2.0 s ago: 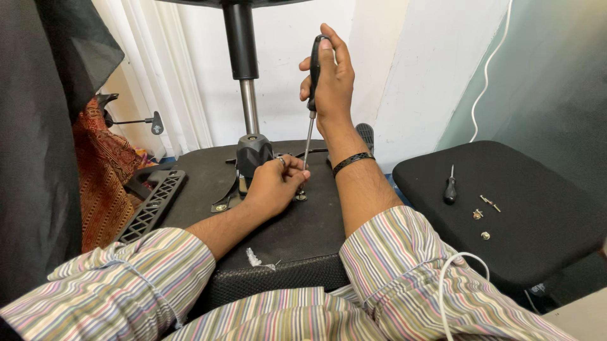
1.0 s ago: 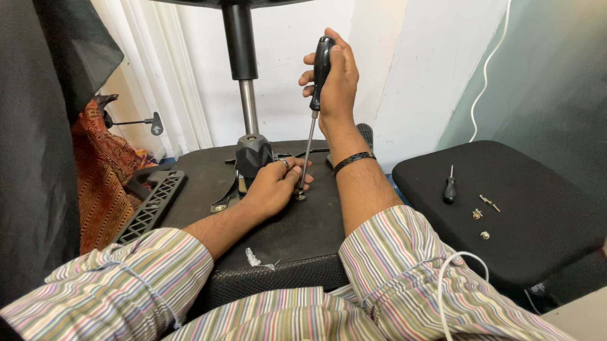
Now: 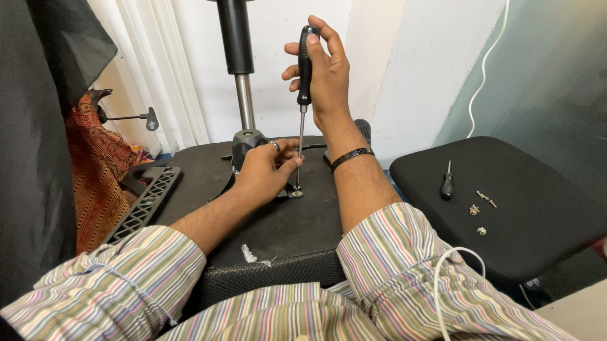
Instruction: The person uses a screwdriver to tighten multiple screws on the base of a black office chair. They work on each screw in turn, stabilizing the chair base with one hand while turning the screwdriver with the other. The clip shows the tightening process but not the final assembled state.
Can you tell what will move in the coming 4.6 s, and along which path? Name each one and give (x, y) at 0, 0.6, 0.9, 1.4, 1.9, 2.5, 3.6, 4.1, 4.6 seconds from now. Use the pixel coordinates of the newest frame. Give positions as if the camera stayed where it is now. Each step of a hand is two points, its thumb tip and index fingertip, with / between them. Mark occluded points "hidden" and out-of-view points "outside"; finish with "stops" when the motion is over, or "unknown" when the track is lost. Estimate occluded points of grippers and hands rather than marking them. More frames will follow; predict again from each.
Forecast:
large black-handled screwdriver: (303, 99) (309, 98) (305, 98) (302, 96) (306, 98) (300, 97) (278, 64) (274, 64) (269, 81)
small metal screw: (297, 190) (297, 190) (296, 190) (295, 190) (297, 191) (296, 190) (290, 192) (290, 166) (290, 139)
left hand: (296, 161)/(297, 145) (295, 164)/(298, 149) (293, 166)/(300, 150) (294, 161)/(300, 153) (295, 163)/(297, 156) (298, 165)/(298, 156) (264, 133)/(270, 133) (263, 134)/(269, 134) (287, 145)/(273, 156)
right hand: (311, 41)/(309, 22) (301, 39)/(311, 16) (299, 38)/(311, 13) (318, 39)/(310, 19) (322, 37)/(308, 21) (303, 35)/(304, 16) (294, 187)/(294, 186) (300, 190)/(294, 193) (294, 136)/(291, 137)

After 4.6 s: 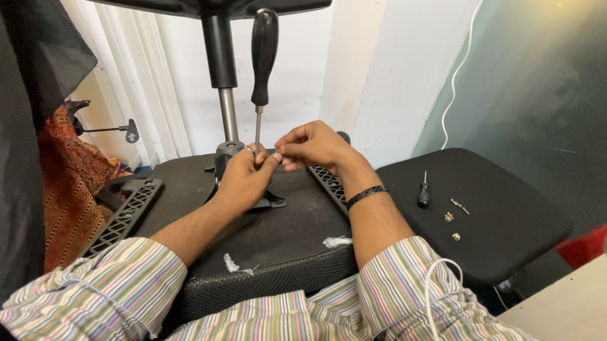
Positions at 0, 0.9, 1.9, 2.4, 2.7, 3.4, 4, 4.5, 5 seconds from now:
large black-handled screwdriver: (260, 97) (195, 126) (192, 131) (295, 132) (361, 125) (383, 133) (376, 130) (355, 109) (274, 99)
small metal screw: (279, 152) (276, 147) (281, 142) (337, 160) hidden hidden hidden hidden hidden
left hand: (277, 157)/(262, 167) (268, 141)/(251, 158) (277, 147)/(255, 159) (334, 164)/(309, 177) (378, 167)/(354, 177) (387, 175)/(371, 178) (370, 165)/(367, 174) (340, 143)/(345, 157) (266, 152)/(273, 153)
right hand: (283, 149)/(280, 150) (279, 146)/(276, 142) (281, 145)/(284, 140) (337, 161)/(341, 161) (378, 171)/(382, 172) (439, 208)/(441, 211) (459, 198)/(463, 193) (389, 54)/(362, 68) (277, 46)/(273, 62)

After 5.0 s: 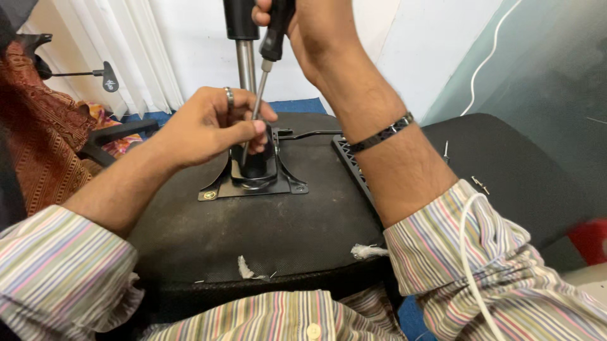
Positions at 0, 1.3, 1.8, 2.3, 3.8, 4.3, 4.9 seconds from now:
large black-handled screwdriver: (271, 49) (209, 85) (212, 83) (211, 83) (180, 77) (165, 80) (183, 73)
small metal screw: (210, 195) (210, 186) (209, 184) (206, 181) (200, 180) (198, 182) (195, 179)
left hand: (260, 126)/(269, 126) (212, 161)/(216, 161) (211, 162)/(213, 161) (210, 163)/(211, 162) (197, 144)/(195, 146) (196, 153)/(192, 156) (208, 96)/(216, 100)
right hand: outside (182, 15)/outside outside/(193, 7) outside/(203, 0) outside outside outside

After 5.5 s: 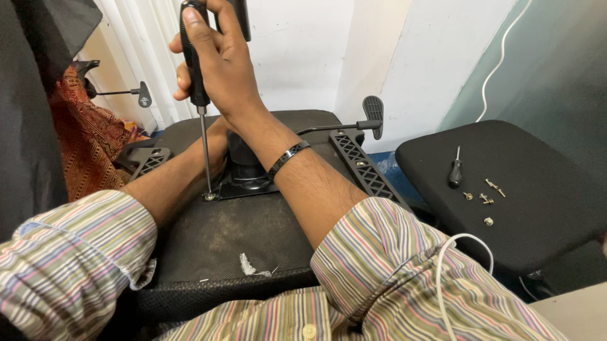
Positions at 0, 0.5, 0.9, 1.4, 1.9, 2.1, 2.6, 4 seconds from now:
large black-handled screwdriver: (199, 98) (203, 98) (212, 101) (212, 102) (216, 97) (216, 95) (211, 83) (193, 77)
small metal screw: (210, 197) (225, 195) (219, 202) (228, 204) (235, 195) (236, 188) (224, 174) (198, 160)
left hand: (260, 114)/(272, 116) (260, 117)/(270, 114) (262, 121)/(272, 120) (269, 123)/(277, 119) (267, 120)/(277, 120) (264, 117)/(275, 116) (207, 76)/(226, 81) (174, 76)/(195, 86)
right hand: (191, 18)/outside (180, 15)/(174, 20) (198, 16)/(192, 40) (205, 3)/(185, 28) (190, 11)/(185, 16) (188, 12)/outside (186, 18)/outside outside

